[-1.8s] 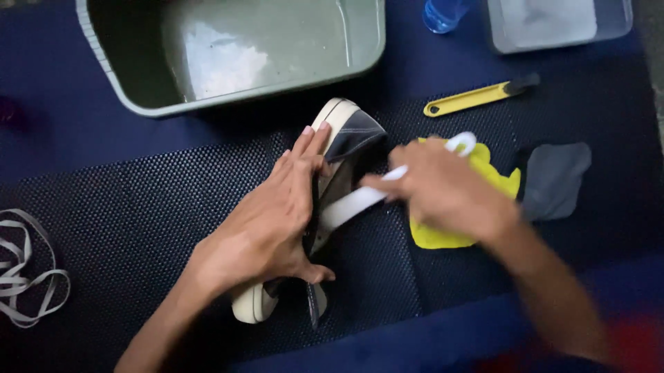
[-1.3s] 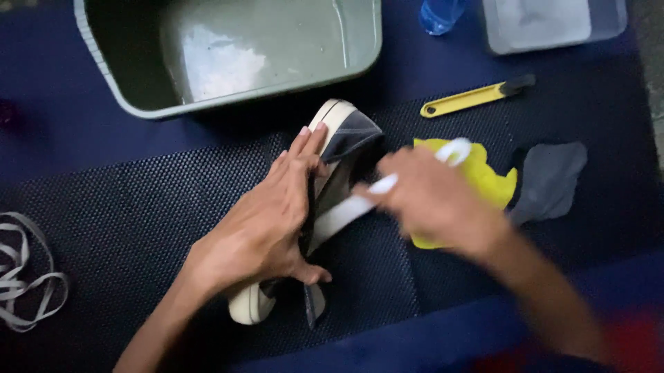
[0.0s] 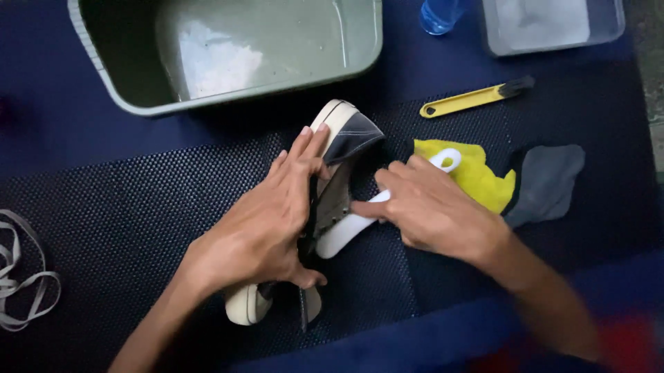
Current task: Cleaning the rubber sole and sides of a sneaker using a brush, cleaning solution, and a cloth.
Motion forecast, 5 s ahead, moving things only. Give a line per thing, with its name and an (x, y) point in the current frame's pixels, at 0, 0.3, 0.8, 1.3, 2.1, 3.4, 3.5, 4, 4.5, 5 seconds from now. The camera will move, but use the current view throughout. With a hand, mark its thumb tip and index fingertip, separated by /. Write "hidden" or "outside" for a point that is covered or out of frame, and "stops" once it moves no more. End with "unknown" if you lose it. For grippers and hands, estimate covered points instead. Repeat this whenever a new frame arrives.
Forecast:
white long-handled scrub brush: (388, 201) (395, 190) (406, 174) (419, 178) (398, 178) (606, 30) (591, 24) (602, 15) (383, 210) (363, 217)
left hand: (319, 296)/(323, 191) (319, 294)/(324, 188) (320, 293)/(323, 184) (326, 272)/(362, 227) (311, 255)/(305, 236) (335, 239)/(329, 215) (333, 245)/(334, 215) (322, 234)/(325, 208) (310, 228)/(324, 190) (315, 227)/(322, 204)
right hand: (390, 213)/(355, 211) (407, 192)/(363, 195) (405, 188)/(372, 184) (403, 198)/(377, 178) (388, 194)/(368, 176) (574, 25)/(589, 3) (558, 22)/(574, 1) (591, 11)/outside (371, 238)/(342, 228) (358, 239)/(340, 237)

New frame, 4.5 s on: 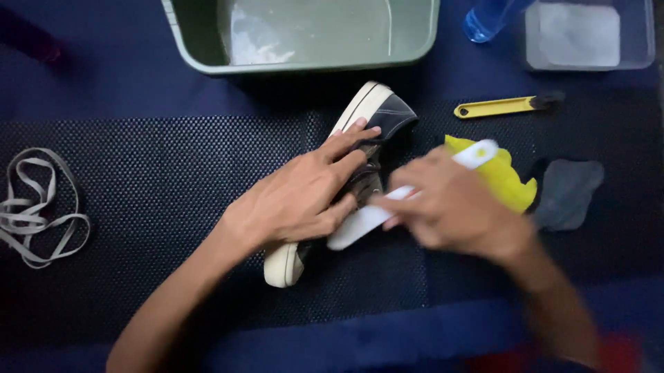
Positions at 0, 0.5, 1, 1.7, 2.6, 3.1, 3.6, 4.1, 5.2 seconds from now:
white long-handled scrub brush: (413, 193) (390, 200) (409, 170) (402, 174) (389, 202) (391, 194) (403, 178) (415, 175) (379, 209)
left hand: (351, 194)/(366, 163) (355, 194)/(363, 175) (359, 192)/(373, 164) (358, 198)/(367, 177) (357, 196)/(367, 180) (358, 196)/(366, 181) (354, 195)/(368, 178) (355, 196)/(367, 181) (356, 195)/(367, 185)
right hand: (397, 219)/(372, 205) (381, 220)/(365, 216) (398, 184)/(376, 179) (388, 209)/(383, 203) (385, 224)/(369, 220) (394, 214)/(388, 209) (405, 207)/(397, 196) (412, 201)/(400, 193) (371, 225)/(353, 225)

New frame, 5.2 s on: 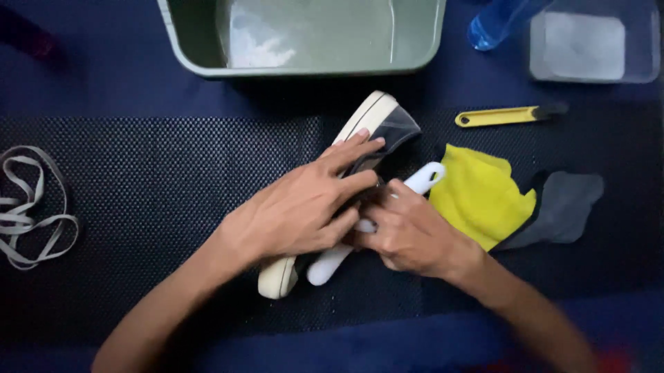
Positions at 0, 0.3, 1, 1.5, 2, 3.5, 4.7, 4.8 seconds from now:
white long-handled scrub brush: (376, 219) (394, 196) (396, 197) (423, 174) (437, 167) (473, 174) (445, 196) (445, 190)
left hand: (352, 207)/(364, 196) (356, 208)/(368, 192) (356, 209)/(371, 193) (352, 210)/(369, 191) (357, 210)/(371, 192) stops
right hand: (368, 235)/(349, 235) (392, 219)/(385, 214) (393, 219)/(386, 216) (417, 200)/(383, 184) (428, 183)/(402, 172) (428, 179)/(425, 155) (421, 203)/(402, 170) (414, 197)/(405, 163)

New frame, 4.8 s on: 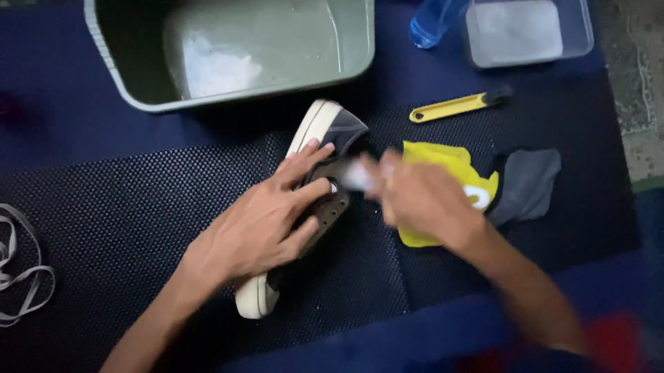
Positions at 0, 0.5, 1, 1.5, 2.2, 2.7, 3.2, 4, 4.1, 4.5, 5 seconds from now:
white long-handled scrub brush: (409, 185) (396, 184) (402, 181) (408, 182) (409, 181) (411, 179) (417, 193) (405, 198) (408, 185) (398, 202) (392, 217)
right hand: (380, 196)/(367, 165) (363, 184)/(362, 170) (370, 186)/(364, 170) (372, 191)/(362, 168) (384, 191)/(366, 171) (386, 192)/(367, 167) (388, 210)/(371, 182) (375, 219)/(356, 190) (380, 198)/(363, 170) (380, 222)/(385, 208) (374, 232)/(375, 226)

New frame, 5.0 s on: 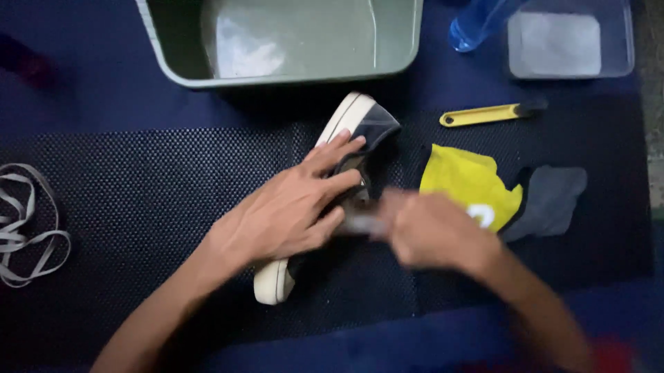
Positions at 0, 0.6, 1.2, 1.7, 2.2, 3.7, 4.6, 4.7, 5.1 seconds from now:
white long-handled scrub brush: (413, 220) (402, 232) (397, 234) (392, 215) (385, 208) (378, 212) (372, 204) (377, 190) (372, 207)
right hand: (393, 233)/(394, 226) (374, 252)/(342, 220) (368, 254)/(338, 223) (378, 235)/(345, 227) (373, 227)/(365, 229) (375, 231)/(367, 233) (362, 215)/(365, 218) (368, 208)/(362, 212) (356, 221)/(354, 227)

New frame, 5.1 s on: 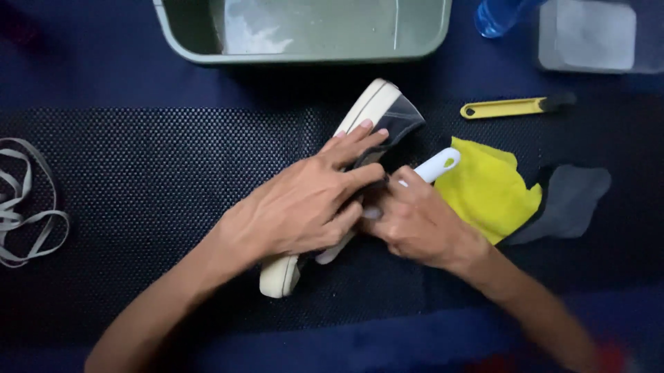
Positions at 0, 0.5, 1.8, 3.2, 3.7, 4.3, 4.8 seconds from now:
white long-handled scrub brush: (387, 200) (394, 192) (430, 166) (440, 155) (441, 158) (431, 182) (458, 162)
right hand: (370, 214)/(367, 220) (389, 210)/(375, 209) (413, 194)/(405, 186) (440, 181)/(397, 157) (434, 187)/(395, 159) (405, 204)/(395, 199) (389, 166)/(425, 166)

